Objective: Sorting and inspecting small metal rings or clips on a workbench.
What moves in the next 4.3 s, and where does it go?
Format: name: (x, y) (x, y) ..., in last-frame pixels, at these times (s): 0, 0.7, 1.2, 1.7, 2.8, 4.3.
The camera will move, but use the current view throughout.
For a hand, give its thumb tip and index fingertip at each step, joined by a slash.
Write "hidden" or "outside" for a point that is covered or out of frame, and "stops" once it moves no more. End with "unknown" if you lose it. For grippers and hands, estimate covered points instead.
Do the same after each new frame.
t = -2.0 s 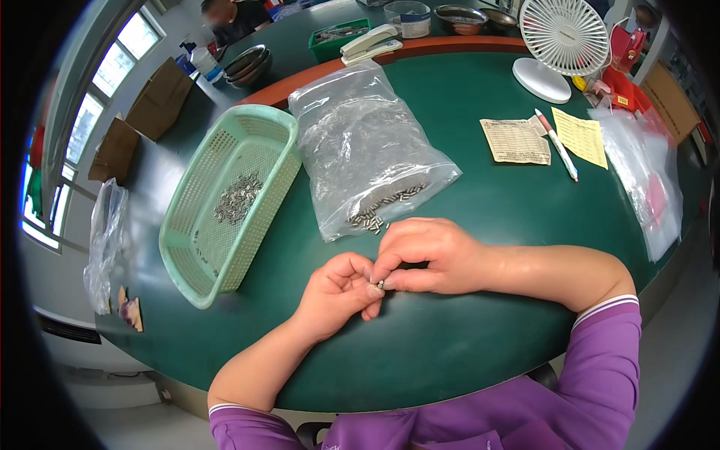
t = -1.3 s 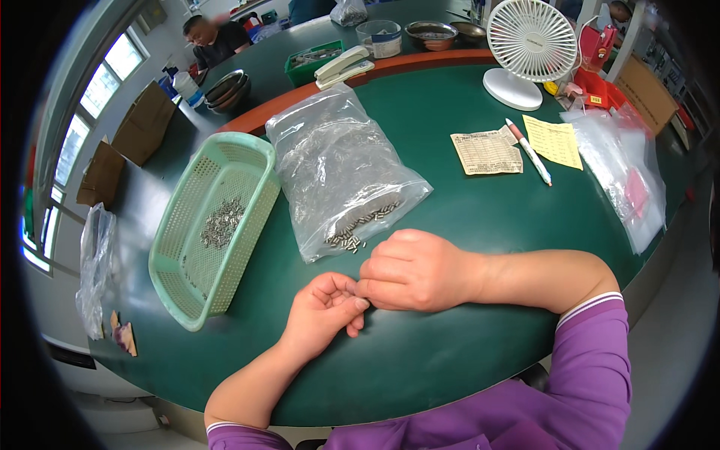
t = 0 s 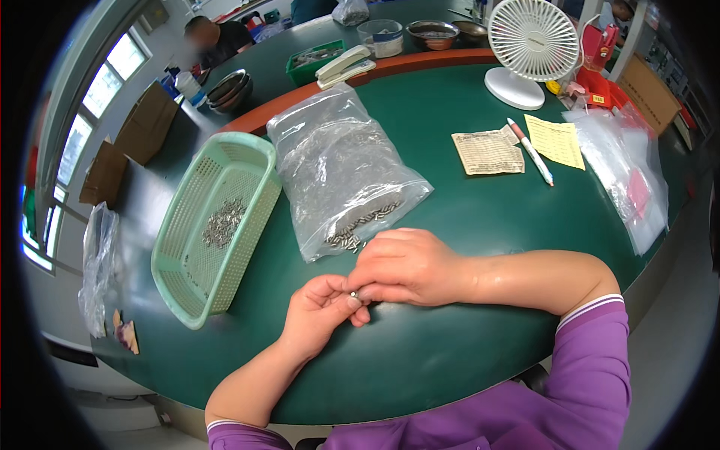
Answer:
small metal sleeve: (354, 295) (335, 281) hidden hidden hidden hidden
small metal sleeve: hidden hidden hidden (372, 255) (359, 297) (351, 294)
left hand: (354, 297)/(355, 287) (330, 283)/(339, 280) (241, 256)/(224, 218) (362, 313)/(369, 286) (357, 303)/(363, 298) (344, 293)/(355, 294)
right hand: (365, 295)/(353, 283) (374, 239)/(364, 230) (379, 248)/(369, 242) (380, 249)/(375, 244) (365, 296)/(359, 289) (371, 256)/(356, 248)

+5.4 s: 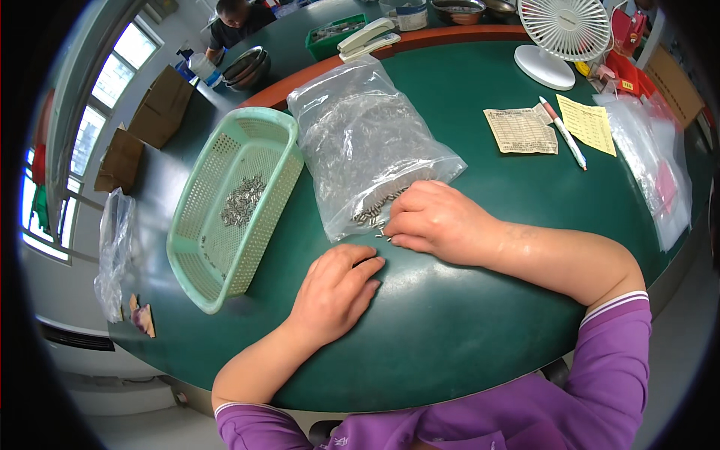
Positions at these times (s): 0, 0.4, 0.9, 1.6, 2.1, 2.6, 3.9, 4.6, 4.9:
small metal sleeve: hidden hidden hidden hidden hidden (384, 277) (349, 274) hidden hidden
left hand: (371, 285)/(380, 263) (371, 274)/(380, 254) (371, 277)/(381, 253) (375, 282)/(384, 256) (370, 278)/(377, 260) (372, 292)/(387, 287) (341, 275)/(348, 267) (374, 296)/(383, 261) (374, 295)/(382, 248)
right hand: (402, 243)/(393, 231) (396, 241)/(387, 230) (403, 235)/(400, 226) (402, 236)/(395, 228) (405, 238)/(402, 228) (388, 276)/(385, 269) (400, 226)/(385, 212) (398, 246)/(393, 234) (396, 244)/(396, 236)

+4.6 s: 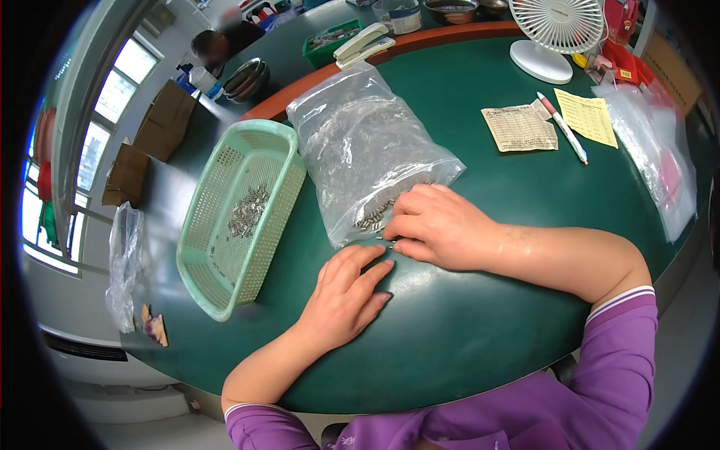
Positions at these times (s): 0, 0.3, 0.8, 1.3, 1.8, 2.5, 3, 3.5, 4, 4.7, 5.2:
small metal sleeve: hidden hidden (388, 246) (382, 291) (373, 323) (383, 319) (361, 283) (363, 269) (382, 288) (384, 271) (385, 290)
left hand: (381, 299)/(388, 264) (381, 298)/(387, 252) (374, 294)/(379, 251) (369, 301)/(376, 275) (375, 326)/(384, 311) (382, 321)/(385, 309) (359, 287)/(366, 284) (359, 272)/(363, 264) (377, 290)/(378, 283) (373, 284)/(384, 281) (379, 290)/(388, 286)
right hand: (403, 249)/(398, 238) (401, 247)/(400, 239) (419, 241)/(415, 234) (410, 258)/(408, 247) (393, 328)/(386, 319) (401, 328)/(397, 324) (399, 301)/(376, 268) (394, 273)/(373, 257) (396, 296)/(392, 287) (387, 268)/(386, 267) (391, 293)/(388, 283)

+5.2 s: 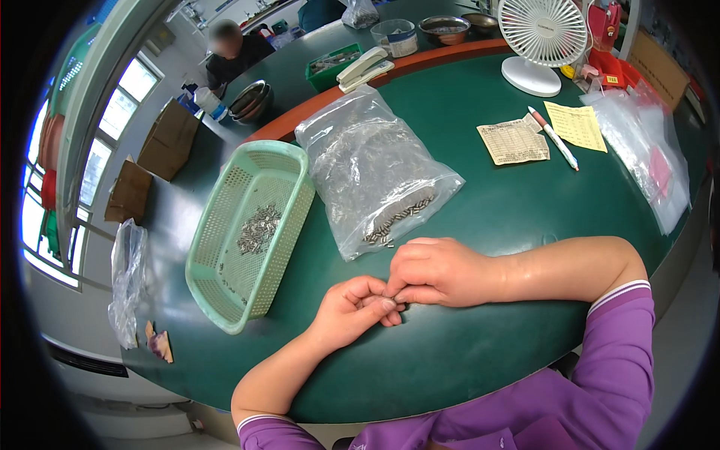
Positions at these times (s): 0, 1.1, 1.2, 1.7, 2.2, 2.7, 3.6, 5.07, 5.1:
small metal sleeve: hidden hidden hidden hidden hidden (398, 253) (384, 302) stops
left hand: (388, 300)/(395, 296) (384, 312)/(391, 276) (393, 311)/(391, 267) (394, 311)/(395, 265) (393, 311)/(396, 265) (393, 308)/(395, 265) (387, 307)/(387, 297) stops
right hand: (399, 301)/(397, 291) (410, 250)/(389, 237) (406, 257)/(392, 241) (404, 254)/(401, 243) (405, 254)/(406, 245) (402, 245)/(403, 235) (410, 307)/(404, 301) (400, 301)/(393, 294) (401, 302)/(395, 294)

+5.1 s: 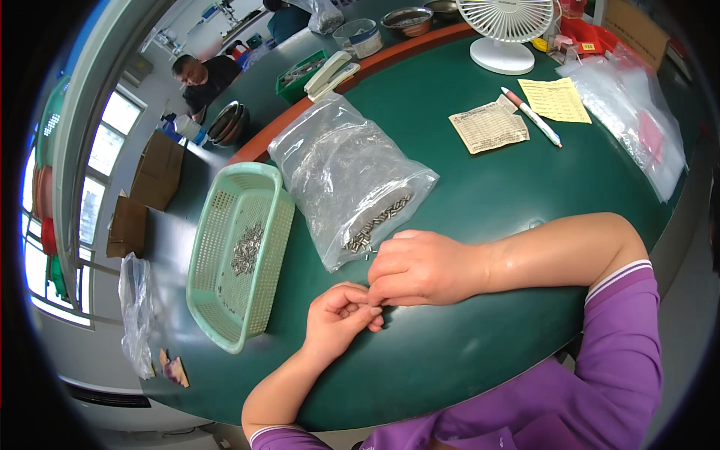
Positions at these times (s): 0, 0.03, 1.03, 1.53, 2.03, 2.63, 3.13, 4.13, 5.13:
small metal sleeve: (370, 304) (370, 303) (374, 286) (377, 311) hidden hidden hidden hidden hidden
small metal sleeve: hidden hidden hidden hidden hidden hidden hidden (387, 251) (371, 301)
left hand: (376, 309)/(374, 301) (376, 309)/(375, 301) (371, 300)/(380, 293) (381, 315)/(382, 307) (217, 265)/(197, 243) (381, 307)/(378, 268) (387, 312)/(387, 274) (388, 314)/(386, 270) (373, 315)/(375, 305)
right hand: (388, 305)/(379, 299) (389, 306)/(381, 299) (379, 282)/(375, 276) (395, 312)/(385, 305) (390, 254)/(379, 245) (385, 256)/(385, 245) (389, 258)/(388, 246) (392, 259)/(391, 247) (383, 301)/(380, 287)

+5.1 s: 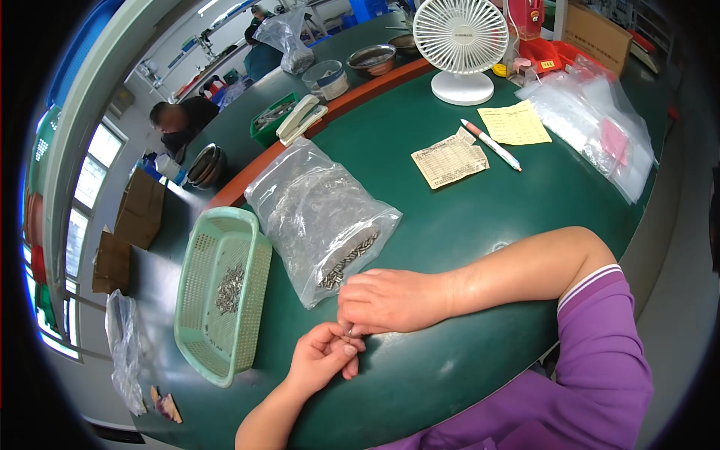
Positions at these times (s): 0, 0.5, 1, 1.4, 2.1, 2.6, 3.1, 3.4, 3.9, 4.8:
small metal sleeve: (348, 333) (356, 342) (340, 320) (347, 327) (352, 334) (356, 340) (346, 324) (348, 327) (349, 314) (352, 289)
left hand: (351, 346)/(353, 337) (355, 344)/(354, 338) (338, 323)/(346, 319) (347, 330)/(342, 322) (367, 353)/(355, 343) (362, 346)/(357, 338) (347, 327)/(352, 323) (350, 330)/(352, 324) (357, 339)/(349, 333) (351, 308)/(351, 305)
right hand: (358, 332)/(355, 320) (367, 344)/(355, 334) (357, 312)/(341, 303) (360, 316)/(344, 309) (373, 343)/(366, 343) (374, 337)/(370, 334) (362, 316)/(343, 312) (364, 324)/(346, 318) (366, 337)/(361, 333) (347, 288)/(348, 296)

